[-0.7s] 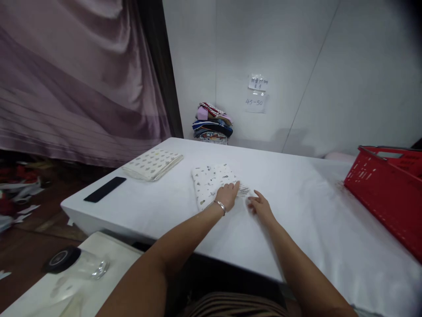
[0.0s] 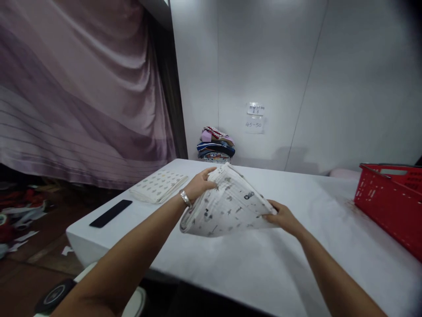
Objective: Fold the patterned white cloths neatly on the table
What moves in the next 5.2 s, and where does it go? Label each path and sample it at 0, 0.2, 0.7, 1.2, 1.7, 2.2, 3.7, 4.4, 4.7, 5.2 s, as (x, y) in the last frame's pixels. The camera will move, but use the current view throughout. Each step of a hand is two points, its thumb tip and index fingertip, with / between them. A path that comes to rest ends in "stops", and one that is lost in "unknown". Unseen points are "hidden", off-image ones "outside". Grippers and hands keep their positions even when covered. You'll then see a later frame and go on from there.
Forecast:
white cloth with small mixed prints: (228, 207) (250, 210) (253, 233) (248, 231) (245, 231) (245, 233) (242, 233) (243, 232) (246, 233) (251, 233)
left hand: (218, 186)/(219, 168) (218, 198)/(222, 184) (226, 227)/(216, 217) unknown
right hand: (265, 214)/(261, 201) (290, 199)/(281, 183) (257, 198)/(253, 191) (227, 212)/(222, 209) (223, 213)/(220, 215) (222, 213)/(219, 213) (220, 208)/(219, 210) (218, 209)/(216, 211) (223, 208)/(222, 206) (259, 200)/(263, 197)

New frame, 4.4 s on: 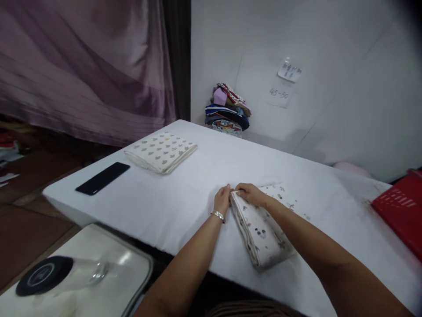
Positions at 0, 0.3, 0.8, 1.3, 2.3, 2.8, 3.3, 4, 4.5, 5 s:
white cloth with small mixed prints: (266, 223) (268, 223) (268, 220) (254, 208) (258, 210) (252, 209) (251, 209) (255, 209) (255, 209) (256, 206)
left hand: (231, 187)/(231, 188) (235, 192)/(229, 186) (234, 187)/(228, 180) (233, 173)/(227, 168) (239, 184)/(238, 178) (236, 176)/(236, 177) (235, 175)/(235, 176) (246, 187)/(239, 177) stops
right hand: (238, 193)/(234, 194) (242, 192)/(239, 188) (279, 187)/(281, 183) (278, 190)/(281, 182) (271, 200)/(269, 191) (267, 184)/(263, 186) (265, 184)/(264, 188) (265, 183)/(263, 184) (262, 191)/(262, 182) (278, 190)/(277, 183)

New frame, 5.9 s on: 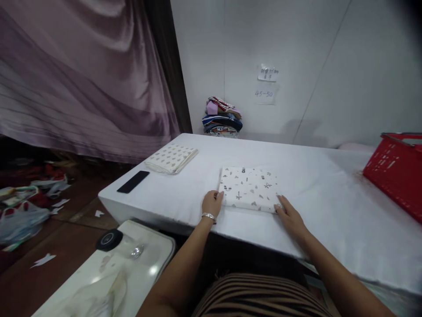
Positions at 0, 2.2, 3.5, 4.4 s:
white cloth with small mixed prints: (249, 188) (246, 185) (247, 179) (246, 181)
left hand: (220, 192)/(219, 195) (227, 170)/(220, 167) (220, 188)/(223, 191) (217, 193)/(220, 194)
right hand: (276, 206)/(278, 196) (268, 176)/(274, 172) (261, 194)/(256, 194) (271, 199)/(266, 194)

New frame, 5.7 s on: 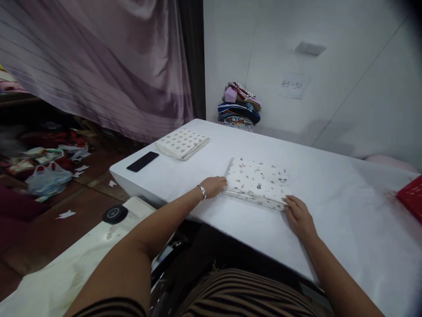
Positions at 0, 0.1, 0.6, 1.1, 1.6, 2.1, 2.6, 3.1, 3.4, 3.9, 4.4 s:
left hand: (221, 189)/(227, 188) (222, 187)/(227, 187) (223, 188)/(226, 187) (221, 191)/(227, 187) (224, 187)/(227, 185) (222, 192)/(225, 190) (231, 188)/(225, 189) (238, 181)/(242, 174) (239, 183)/(240, 175) (239, 183)/(240, 175) (244, 179)/(241, 170)
right hand: (287, 209)/(283, 198) (287, 208)/(283, 199) (289, 208)/(284, 200) (288, 207)/(283, 200) (290, 208)/(285, 200) (290, 207)/(284, 200) (289, 206)/(281, 200) (289, 208)/(282, 201) (281, 202)/(277, 195) (246, 185)/(249, 177) (258, 179)/(263, 170)

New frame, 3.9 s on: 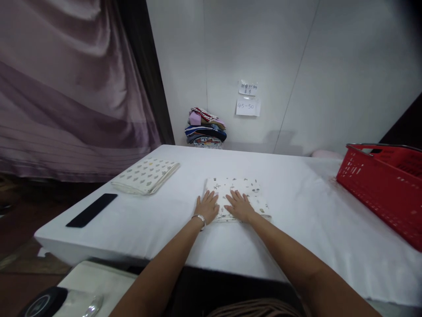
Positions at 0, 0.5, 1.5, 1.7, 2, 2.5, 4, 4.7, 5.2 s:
left hand: (218, 206)/(218, 196) (222, 200)/(218, 191) (222, 189)/(215, 181) (222, 189)/(215, 181) unknown
right hand: (225, 206)/(227, 196) (236, 196)/(238, 186) (237, 187)/(241, 178) (233, 187)/(238, 179) (235, 186)/(239, 179) (247, 191)/(249, 183) (241, 215)/(237, 215) stops

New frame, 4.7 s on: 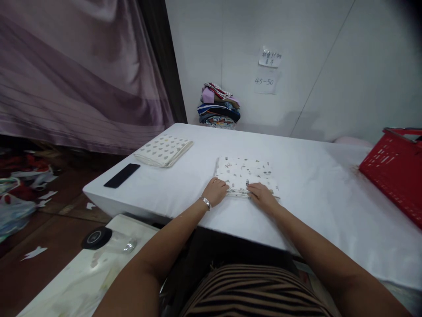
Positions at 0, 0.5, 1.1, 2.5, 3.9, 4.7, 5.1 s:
left hand: (226, 191)/(229, 190) (225, 192)/(228, 193) (236, 191)/(236, 186) (221, 192)/(223, 193) (229, 175)/(226, 168) stops
right hand: (248, 192)/(245, 191) (250, 193)/(245, 191) (250, 195)/(244, 192) (250, 195)/(244, 191) (230, 202)/(227, 187) (260, 182)/(263, 174) (254, 170)/(259, 162)

